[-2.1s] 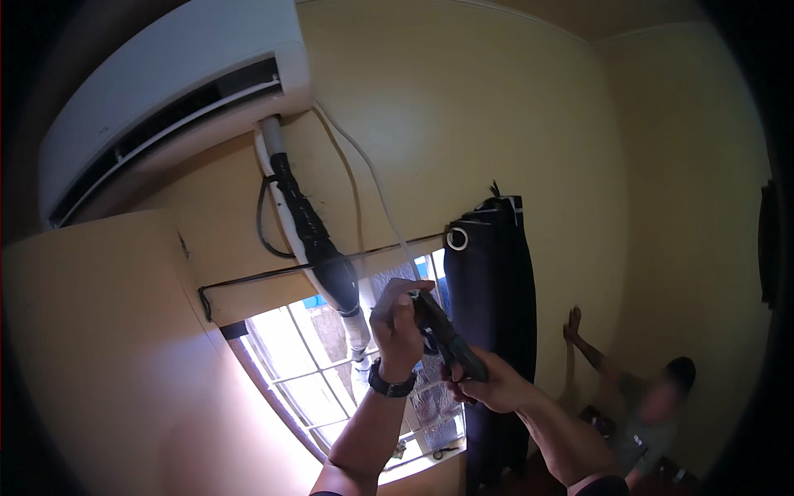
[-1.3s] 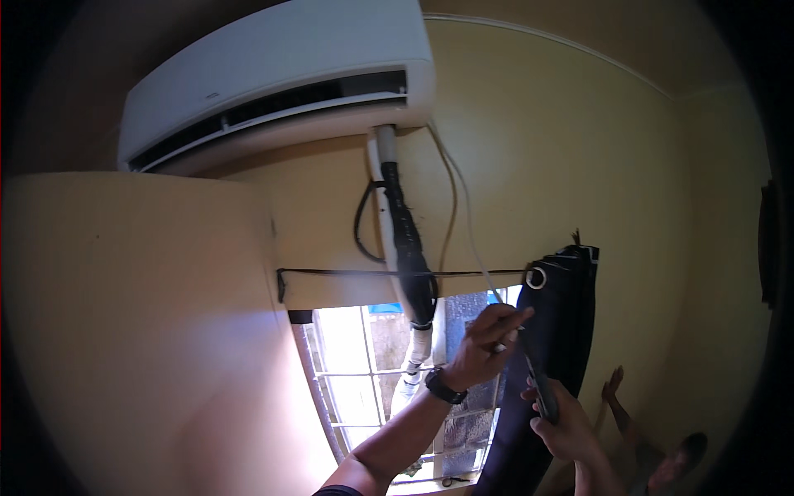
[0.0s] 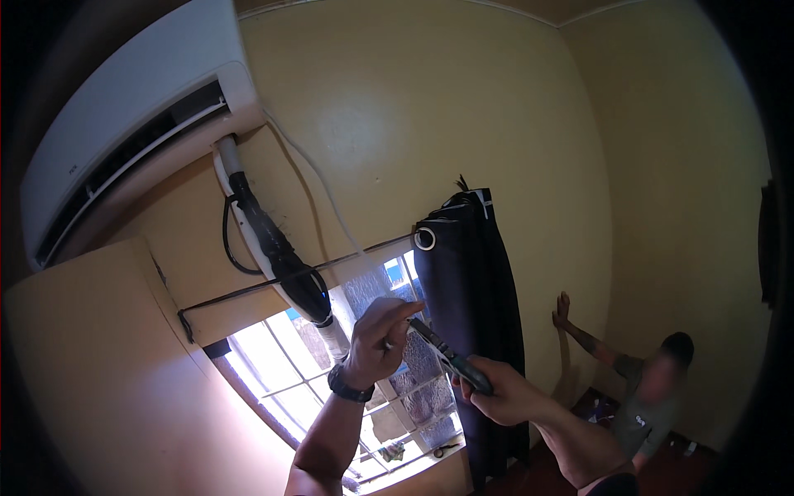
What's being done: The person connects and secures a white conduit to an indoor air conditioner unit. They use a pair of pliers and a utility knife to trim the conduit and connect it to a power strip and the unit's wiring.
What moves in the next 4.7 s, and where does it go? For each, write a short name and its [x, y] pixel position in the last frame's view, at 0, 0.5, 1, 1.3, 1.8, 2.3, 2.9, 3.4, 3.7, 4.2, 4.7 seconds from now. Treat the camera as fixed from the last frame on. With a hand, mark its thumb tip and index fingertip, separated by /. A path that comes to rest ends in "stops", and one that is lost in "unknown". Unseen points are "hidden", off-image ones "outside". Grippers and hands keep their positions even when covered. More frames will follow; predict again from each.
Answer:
dark-handled pliers: [449, 355] [427, 346] [421, 356] [422, 355] [420, 353] [415, 345] [401, 353] [393, 355] [399, 356] [399, 356] [404, 351]
black-handled scissors: hidden [380, 345] [364, 341] [360, 339] [358, 335] [358, 332] [364, 343] [355, 343] [357, 346] [363, 344] [354, 342]
white electrical cable: [329, 198] [323, 195] [320, 200] [313, 202] [311, 201] [306, 206] [319, 205] [329, 204] [325, 204] stops
left hand: [408, 321]/[420, 307] [385, 302]/[396, 302] [380, 309]/[386, 302] [384, 311]/[385, 303] [381, 310]/[385, 300] [380, 309]/[383, 299] [374, 311]/[378, 303] [345, 304]/[364, 301] [357, 314]/[368, 296] [362, 311]/[375, 300] [371, 315]/[380, 302]
right hand: [471, 397]/[463, 388] [447, 391]/[437, 375] [441, 412]/[415, 392] [440, 406]/[421, 384] [434, 405]/[419, 381] [436, 394]/[420, 374] [410, 400]/[402, 386] [409, 400]/[390, 373] [415, 408]/[396, 380] [415, 406]/[398, 381] [422, 400]/[411, 379]

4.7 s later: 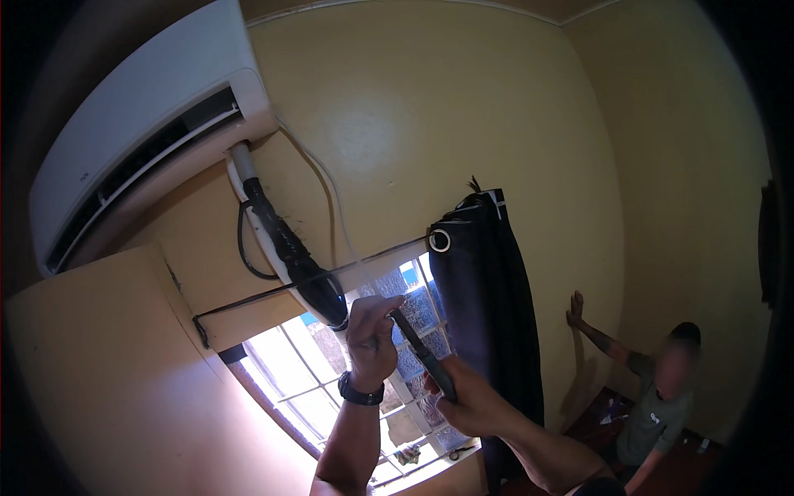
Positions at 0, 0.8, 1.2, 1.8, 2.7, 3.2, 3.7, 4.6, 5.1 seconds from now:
dark-handled pliers: [423, 352] [423, 360] [412, 344] [409, 346] [413, 337] [402, 324] [418, 346] [425, 338] [437, 324]
black-handled scissors: [373, 343] [373, 342] [379, 344] [347, 340] [363, 338] [373, 320] [366, 349] [361, 355] [379, 351]
white electrical cable: [339, 203] [342, 205] [347, 208] [335, 206] [335, 207] [353, 202] [336, 205] [370, 206] [375, 202]
left hand: [390, 316]/[398, 303] [389, 317]/[394, 302] [364, 294]/[383, 302] [321, 295]/[348, 289] [365, 301]/[378, 297] [354, 268]/[369, 278] [351, 291]/[371, 299] [367, 308]/[373, 330] [362, 300]/[378, 333]
right hand: [441, 401]/[430, 380] [438, 409]/[424, 391] [429, 380]/[422, 368] [430, 395]/[408, 369] [438, 376]/[430, 364] [422, 362]/[419, 347] [441, 386]/[439, 374] [460, 358]/[444, 341] [457, 350]/[452, 329]

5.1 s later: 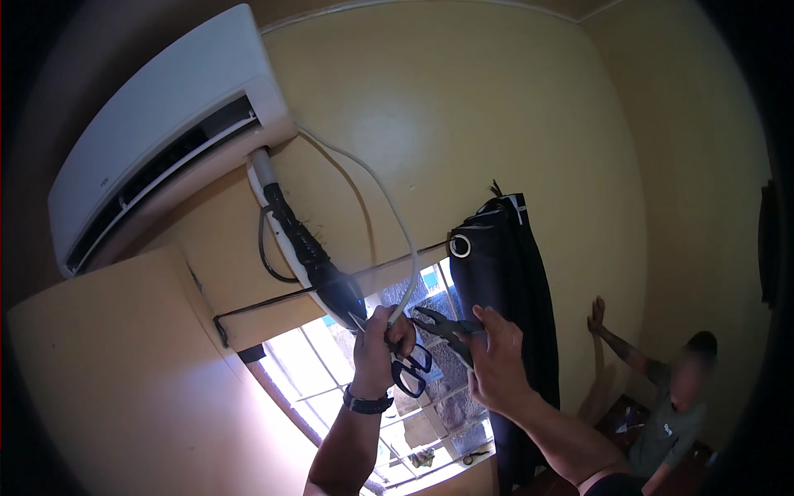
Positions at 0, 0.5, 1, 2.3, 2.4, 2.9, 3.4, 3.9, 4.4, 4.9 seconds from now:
dark-handled pliers: [454, 331] [439, 337] [430, 354] [425, 342] [420, 346] [423, 339] [417, 330] [433, 333] [411, 310] [397, 339]
black-handled scissors: [395, 357] [409, 359] [393, 343] [398, 349] [391, 346] [392, 345] [390, 330] [391, 339] [389, 315] [385, 322]
white electrical cable: [393, 208] [388, 205] [368, 205] [364, 209] [372, 207] [370, 204] [390, 202] [374, 203] [385, 190] [380, 187]
left hand: [379, 306]/[394, 338] [381, 311]/[408, 305] [373, 314]/[394, 317] [381, 302]/[391, 302] [375, 300]/[387, 302] [369, 310]/[370, 286] [368, 269]/[389, 279] [391, 285]/[398, 279] [369, 260]/[382, 262] [347, 233]/[362, 238]
right hand: [473, 357]/[468, 336] [460, 358]/[459, 348] [448, 410]/[443, 392] [437, 384]/[433, 363] [426, 400]/[420, 378] [434, 389]/[426, 371] [426, 375]/[420, 357] [444, 388]/[439, 363] [426, 351]/[425, 326] [417, 383]/[410, 361]

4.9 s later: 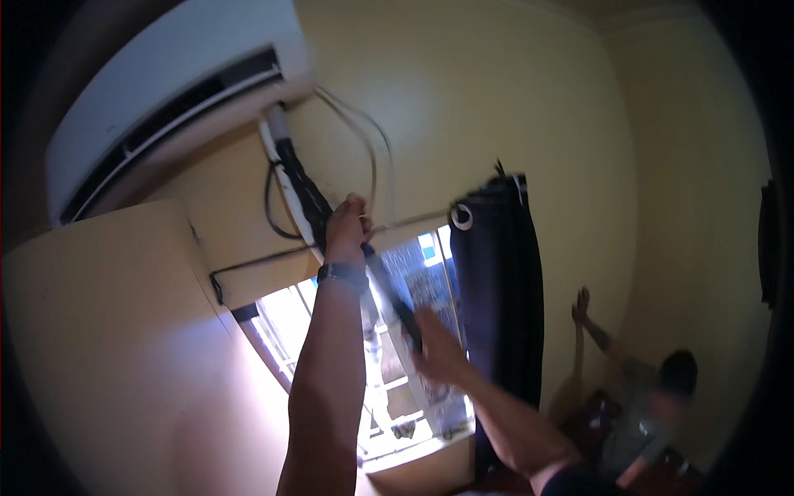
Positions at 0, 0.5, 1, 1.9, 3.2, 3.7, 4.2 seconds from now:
dark-handled pliers: [397, 301] [418, 289] [428, 302] [434, 265] [450, 261] [448, 270] [441, 280]
black-handled scissors: [388, 282] [386, 289] [385, 293] [368, 289] [388, 290] [390, 293] [385, 301]
white electrical cable: [390, 151] [397, 160] [393, 160] [384, 161] [367, 159] [372, 157] [376, 163]
left hand: [353, 193]/[367, 200] [381, 234]/[391, 229] [390, 244]/[394, 238] [360, 249]/[355, 230] [396, 222]/[401, 232] [398, 228]/[407, 235] [382, 244]/[386, 236]
right hand: [413, 347]/[409, 325] [424, 348]/[417, 327] [432, 357]/[427, 329] [476, 301]/[464, 274] [482, 295]/[463, 281] [476, 317]/[454, 298] [468, 329]/[460, 314]

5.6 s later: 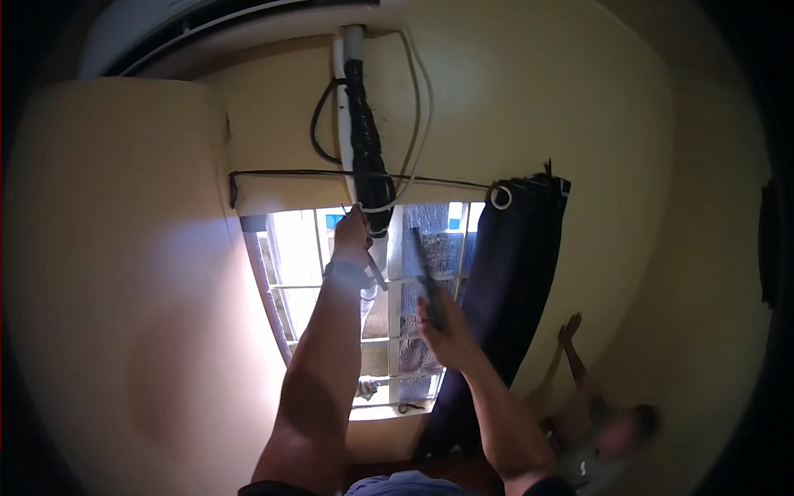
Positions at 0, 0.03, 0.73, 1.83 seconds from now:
dark-handled pliers: [428, 278] [450, 276] [462, 252] [450, 253]
black-handled scissors: [371, 263] [377, 266] hidden [422, 282]
white electrical cable: [426, 129] [428, 132] [461, 124] [451, 124]
left hand: [380, 202]/[390, 216] [370, 199]/[380, 211] [428, 202]/[431, 213] [426, 231]/[412, 205]
right hand: [433, 311]/[435, 294] [438, 316]/[440, 297] [465, 315]/[460, 295] [450, 303]/[448, 288]

